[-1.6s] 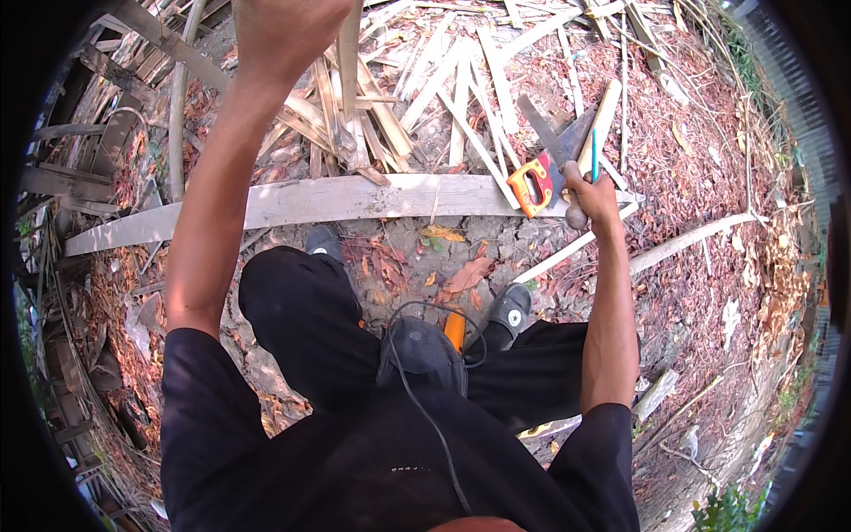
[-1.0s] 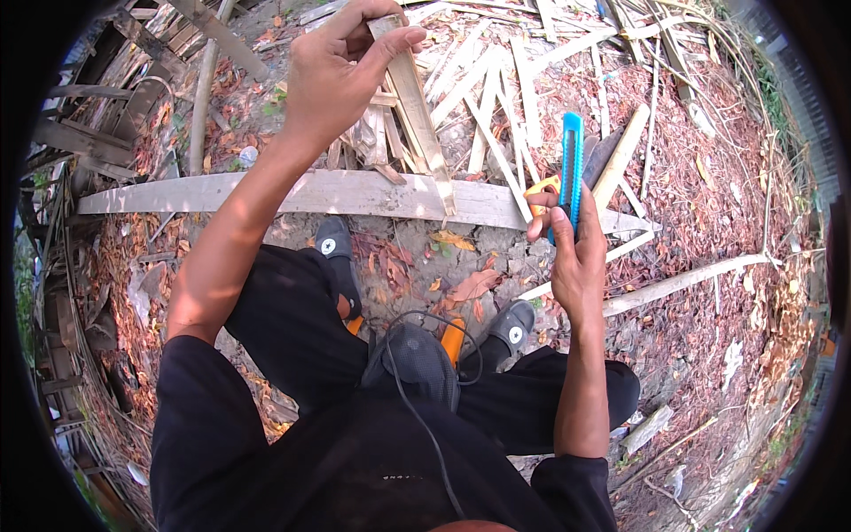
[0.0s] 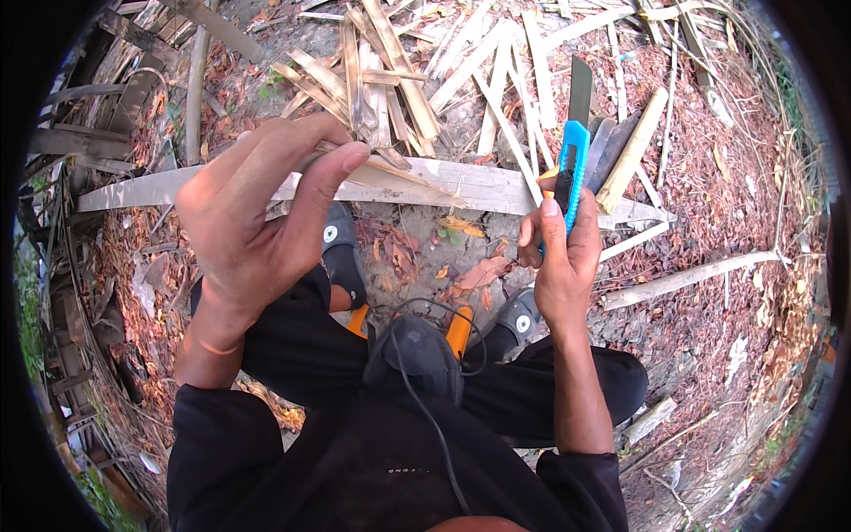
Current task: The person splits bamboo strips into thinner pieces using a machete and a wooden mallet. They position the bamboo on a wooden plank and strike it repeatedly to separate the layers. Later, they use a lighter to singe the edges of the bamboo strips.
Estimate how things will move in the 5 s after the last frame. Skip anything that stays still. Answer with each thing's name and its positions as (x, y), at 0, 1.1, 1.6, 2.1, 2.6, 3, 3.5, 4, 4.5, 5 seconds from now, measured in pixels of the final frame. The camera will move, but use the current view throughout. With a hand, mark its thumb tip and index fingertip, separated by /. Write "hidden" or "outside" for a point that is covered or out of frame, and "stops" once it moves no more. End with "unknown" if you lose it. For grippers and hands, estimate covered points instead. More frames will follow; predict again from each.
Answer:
bamboo strip: (388, 173) (390, 194) (384, 191) (387, 193) (376, 205) (375, 199) (384, 193) (353, 175) (339, 170) (344, 178)
blue utility knife: (573, 160) (452, 214) (415, 248) (405, 234) (416, 209) (393, 211) (400, 175) (491, 194) (415, 191) (458, 188)
left hand: (323, 145)/(322, 126) (340, 219)/(333, 198) (367, 234)/(332, 217) (350, 222)/(325, 226) (342, 211)/(325, 222) (332, 201)/(324, 199) (347, 156)/(311, 169) (315, 137)/(296, 141) (306, 158)/(294, 152) (291, 215)/(281, 181)
right hand: (545, 205)/(542, 194) (454, 243)/(463, 248) (423, 271)/(432, 273) (410, 251)/(429, 265) (425, 224)/(439, 246) (404, 229)/(417, 250) (415, 193)/(422, 216) (494, 194)/(495, 212) (420, 208)/(433, 231) (457, 189)/(463, 204)

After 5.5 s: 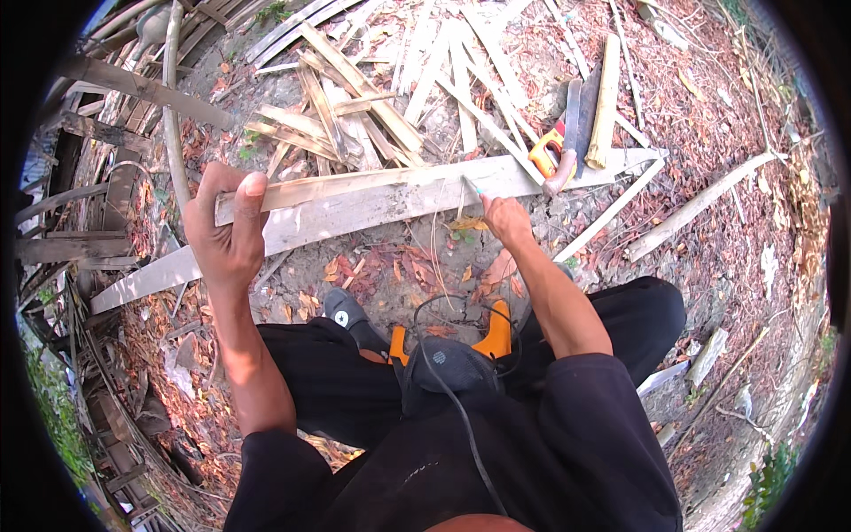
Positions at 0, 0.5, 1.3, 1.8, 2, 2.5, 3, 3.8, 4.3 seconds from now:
bamboo strip: (343, 184) (335, 204) (305, 196) (320, 203) (308, 203) (312, 213) (317, 209) (319, 215) (331, 228)
blue utility knife: (475, 190) (379, 194) (468, 232) (423, 208) (428, 202) (474, 200) (453, 193) (391, 225) (396, 245)
left hand: (253, 180)/(254, 196) (308, 220)/(284, 213) (262, 192)/(256, 199) (249, 225)/(238, 224) (233, 214)/(228, 219) (263, 224)/(252, 228) (283, 218)/(265, 219) (321, 245)/(283, 227) (331, 295)/(289, 251)
right hand: (480, 194)/(494, 208) (398, 203)/(412, 215) (469, 253)/(489, 256) (429, 212)/(437, 221) (435, 209)/(447, 216) (476, 204)/(485, 217) (455, 194)/(465, 207) (394, 239)/(416, 253) (402, 253)/(419, 265)

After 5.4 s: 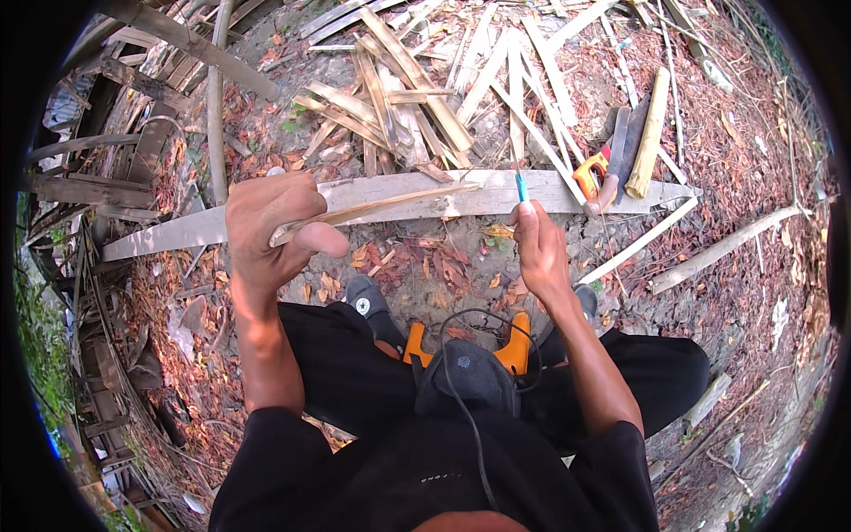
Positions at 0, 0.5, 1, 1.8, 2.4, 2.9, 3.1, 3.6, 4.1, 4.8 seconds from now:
bamboo strip: (372, 207) (388, 191) (409, 193) (361, 151) (383, 170) (376, 164) (397, 176) (417, 181) (403, 181) (422, 194)
blue utility knife: (521, 190) (470, 244) (472, 200) (522, 174) (399, 233) (427, 220) (394, 254) (423, 277) (462, 223) (466, 221)
left hand: (359, 260)/(307, 218) (352, 240)/(304, 202) (367, 288)/(327, 220) (328, 159)/(305, 133) (319, 178)/(301, 154) (307, 170)/(297, 146) (337, 194)/(315, 158) (363, 215)/(325, 193) (352, 205)/(317, 189) (371, 217)/(334, 211)
right hand: (516, 214)/(515, 231) (461, 261)/(466, 266) (477, 208)/(483, 226) (533, 159)/(511, 177) (403, 258)/(425, 267) (428, 245)/(443, 267) (401, 275)/(419, 284) (424, 309)/(454, 305) (459, 245)/(470, 265) (458, 238)/(469, 259)

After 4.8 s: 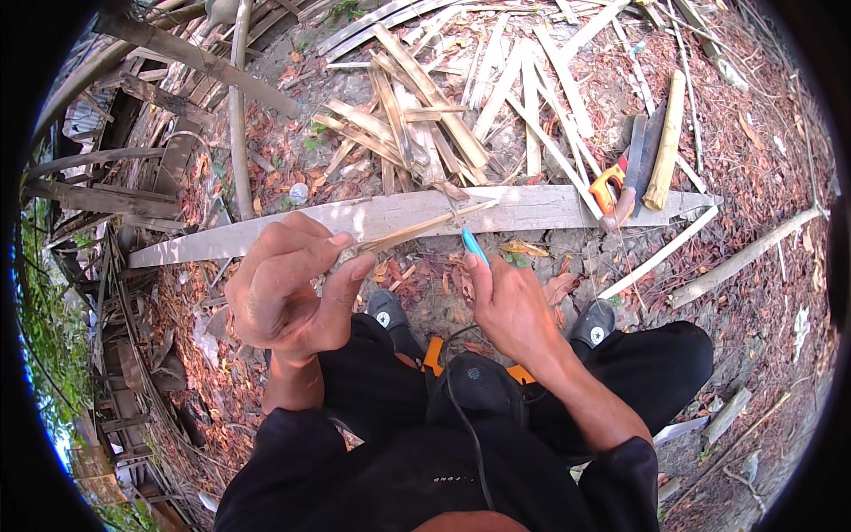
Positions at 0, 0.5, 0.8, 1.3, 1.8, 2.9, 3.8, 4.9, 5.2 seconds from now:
bamboo strip: (415, 230) (398, 219) (411, 225) (384, 204) (401, 221) (408, 218) (396, 202) (404, 203) (408, 203)
blue utility knife: (472, 245) (445, 241) (491, 233) (418, 245) (403, 283) (419, 285) (549, 243) (471, 247) (465, 243)
left hand: (369, 251)/(332, 249) (345, 238)/(310, 227) (345, 238)/(313, 227) (323, 216)/(299, 209) (349, 232)/(324, 231) (360, 235)/(335, 227) (310, 208)/(301, 199) (330, 223)/(344, 175) (323, 222)/(335, 178)
right hand: (463, 263)/(477, 281) (442, 266)/(460, 285) (487, 239)/(496, 259) (417, 282)/(434, 301) (397, 327)/(430, 318) (411, 331)/(449, 322) (548, 247)/(553, 262) (469, 267)/(490, 282) (467, 260)/(485, 273)

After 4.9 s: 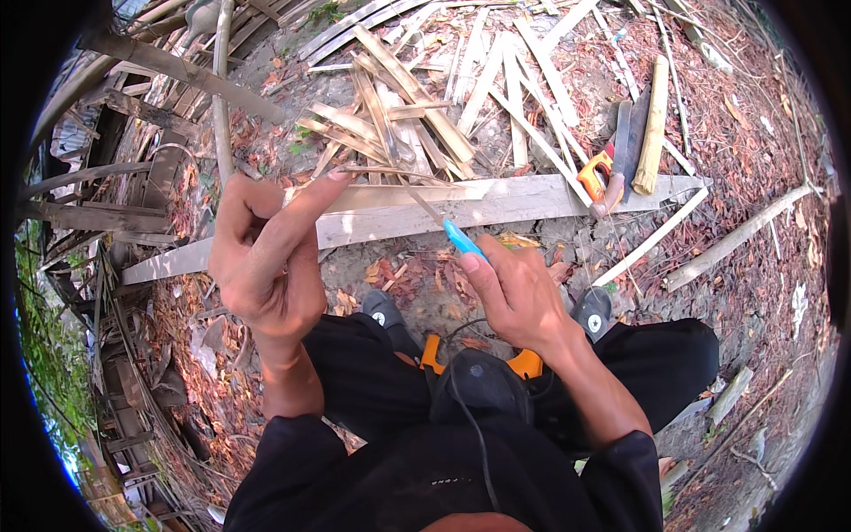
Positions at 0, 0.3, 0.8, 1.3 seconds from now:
bamboo strip: (388, 196) (392, 196) (373, 202) (411, 212)
blue utility knife: (460, 239) (454, 236) (450, 258) (475, 206)
left hand: (315, 221)/(326, 170) (308, 221)/(317, 174) (297, 218)/(285, 184) (334, 245)/(344, 210)
right hand: (459, 259)/(481, 274) (457, 253)/(477, 266) (452, 283)/(477, 280) (478, 216)/(495, 235)

